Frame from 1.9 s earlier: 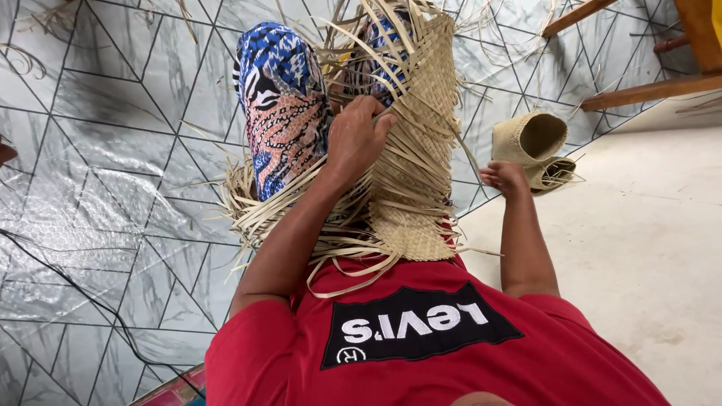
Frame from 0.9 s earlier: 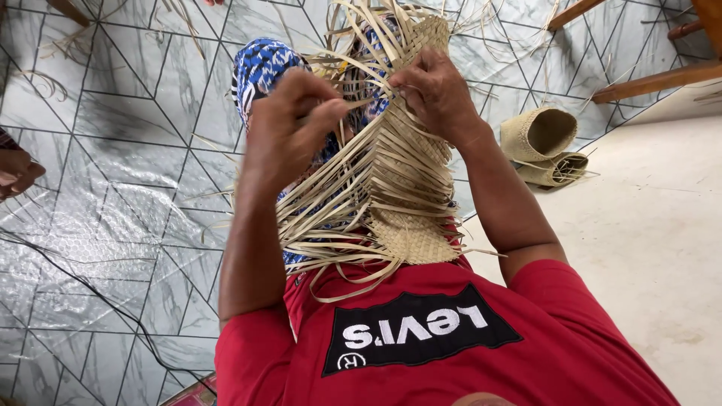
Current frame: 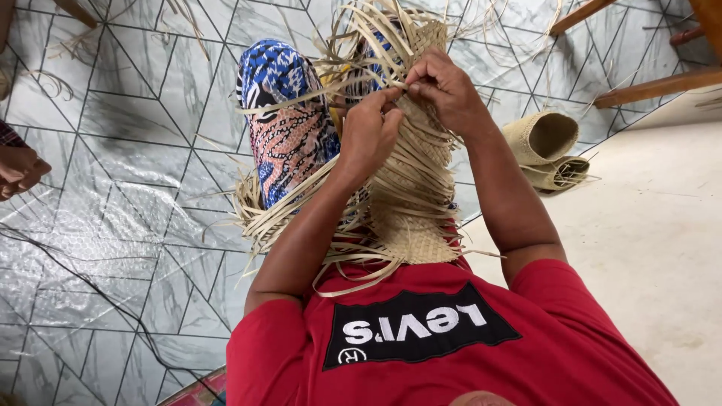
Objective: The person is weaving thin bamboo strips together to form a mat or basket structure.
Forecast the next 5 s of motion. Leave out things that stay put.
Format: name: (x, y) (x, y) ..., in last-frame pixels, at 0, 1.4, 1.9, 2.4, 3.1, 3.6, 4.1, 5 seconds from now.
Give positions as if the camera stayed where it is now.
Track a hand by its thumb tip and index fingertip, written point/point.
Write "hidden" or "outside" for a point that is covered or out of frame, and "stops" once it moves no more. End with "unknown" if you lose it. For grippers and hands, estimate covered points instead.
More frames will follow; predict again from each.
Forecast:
left hand: (394, 113)/(393, 91) (215, 209)/(215, 221) (383, 107)/(378, 114) (377, 107)/(379, 100) (379, 109)/(383, 105) (378, 115)/(381, 110) (373, 116)/(372, 120) (383, 107)/(376, 113)
right hand: (411, 87)/(411, 88) (397, 94)/(397, 96) (414, 83)/(415, 75) (410, 85)/(416, 81) (397, 107)/(410, 109) (392, 98)/(391, 95) (411, 82)/(418, 86) unknown

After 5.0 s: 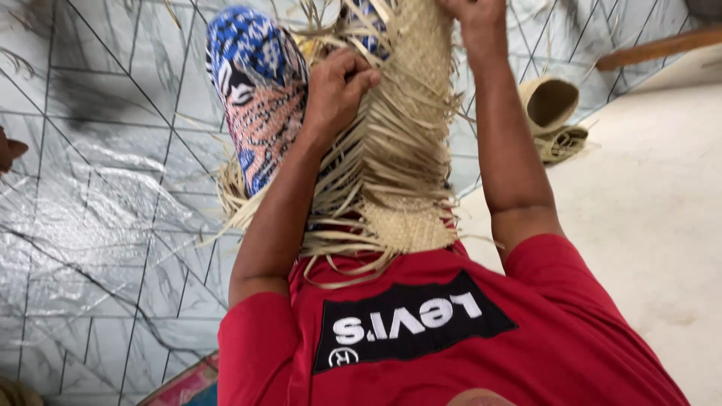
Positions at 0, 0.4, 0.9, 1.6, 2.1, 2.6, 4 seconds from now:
partly woven bamboo strip mat: (406, 124) (409, 122) (404, 116) (395, 108) stops
left hand: (377, 76)/(369, 83) (378, 74)/(375, 74) (374, 73)/(374, 71) (374, 63)/(373, 60) (374, 65)/(375, 64) (375, 61)/(374, 61) (375, 56)/(373, 63)

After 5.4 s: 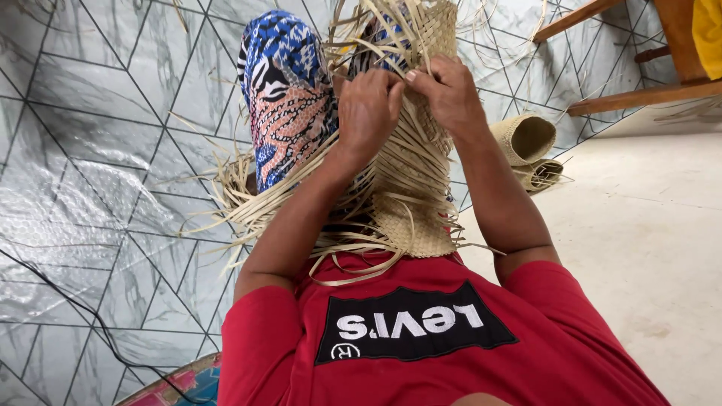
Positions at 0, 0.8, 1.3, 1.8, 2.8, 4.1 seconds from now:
right hand: (410, 75)/(426, 91) (398, 71)/(409, 71) (397, 78)/(405, 79) (382, 68)/(394, 73) (422, 104)/(431, 100) (392, 58)/(395, 62)

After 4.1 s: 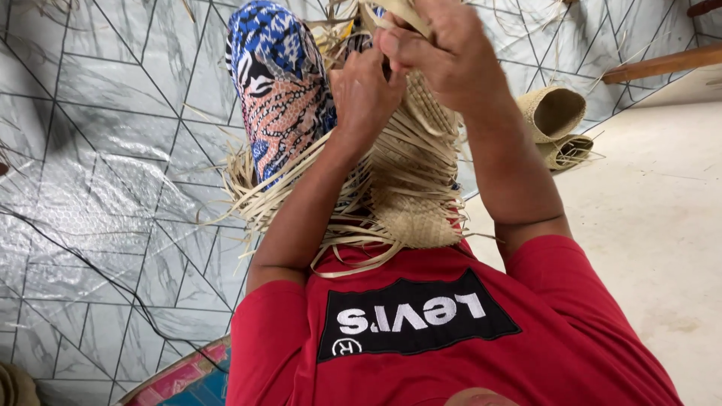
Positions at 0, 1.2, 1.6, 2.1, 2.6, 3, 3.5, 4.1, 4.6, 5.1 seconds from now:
left hand: (403, 67)/(390, 76) (405, 66)/(395, 72) (406, 65)/(396, 70) (387, 17)/(382, 28) outside (406, 66)/(377, 81) (402, 62)/(386, 81) (404, 62)/(387, 80) (389, 90)/(386, 91) (400, 78)/(393, 90)
right hand: (384, 40)/(388, 44) (454, 76)/(459, 57) (466, 171)/(464, 177) (397, 116)/(421, 73) (399, 113)/(420, 71) (400, 115)/(416, 75) (441, 91)/(457, 78) (593, 58)/(586, 69) (539, 82)/(534, 82) (412, 74)/(417, 71)

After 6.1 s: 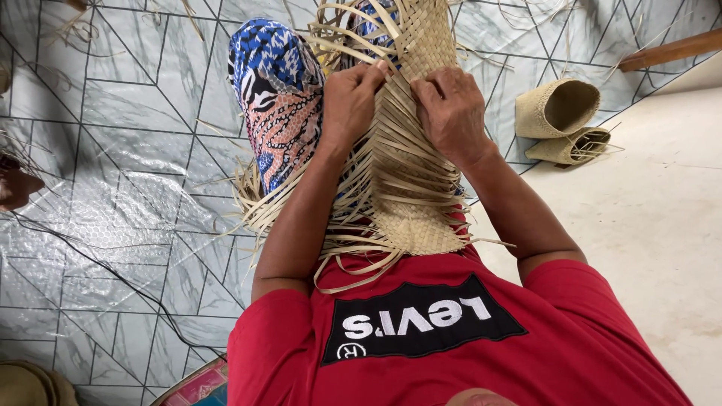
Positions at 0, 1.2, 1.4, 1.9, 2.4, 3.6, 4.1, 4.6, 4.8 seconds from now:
left hand: (379, 66)/(382, 94) (387, 92)/(383, 95) (385, 92)/(382, 95) (383, 93)/(384, 91) (382, 99)/(381, 101) (367, 88)/(361, 85) (356, 75)/(346, 74) unknown
right hand: (413, 87)/(415, 81) (390, 79)/(397, 81) (381, 70)/(389, 71) (396, 95)/(407, 93) (393, 103)/(406, 100) (405, 54)/(398, 55) (396, 53)/(404, 50) (409, 49)/(408, 51) (409, 48)/(416, 53)

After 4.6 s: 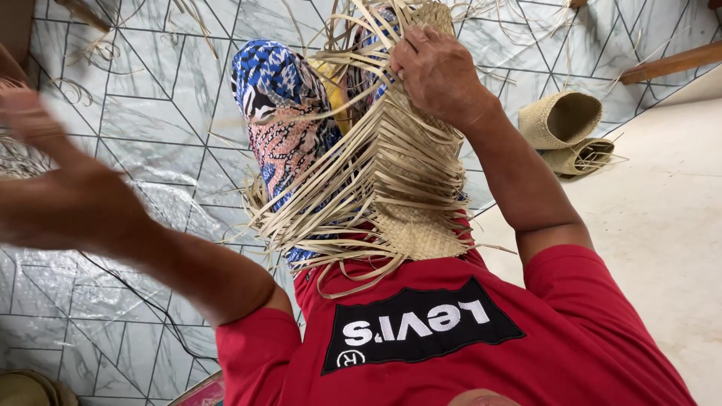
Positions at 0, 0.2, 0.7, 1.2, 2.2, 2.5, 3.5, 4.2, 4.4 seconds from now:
partly woven bamboo strip mat: (416, 136) (412, 136) (412, 134) (415, 138) (417, 135) (420, 134) (418, 132) (418, 123) (416, 122)
right hand: (403, 65)/(402, 67) (403, 64)/(410, 68) (416, 79)/(414, 72) (410, 72)/(409, 70) (399, 62)/(413, 55) (398, 64)/(415, 56) (412, 82)/(416, 84) (393, 56)/(405, 54) (387, 65)/(400, 58)

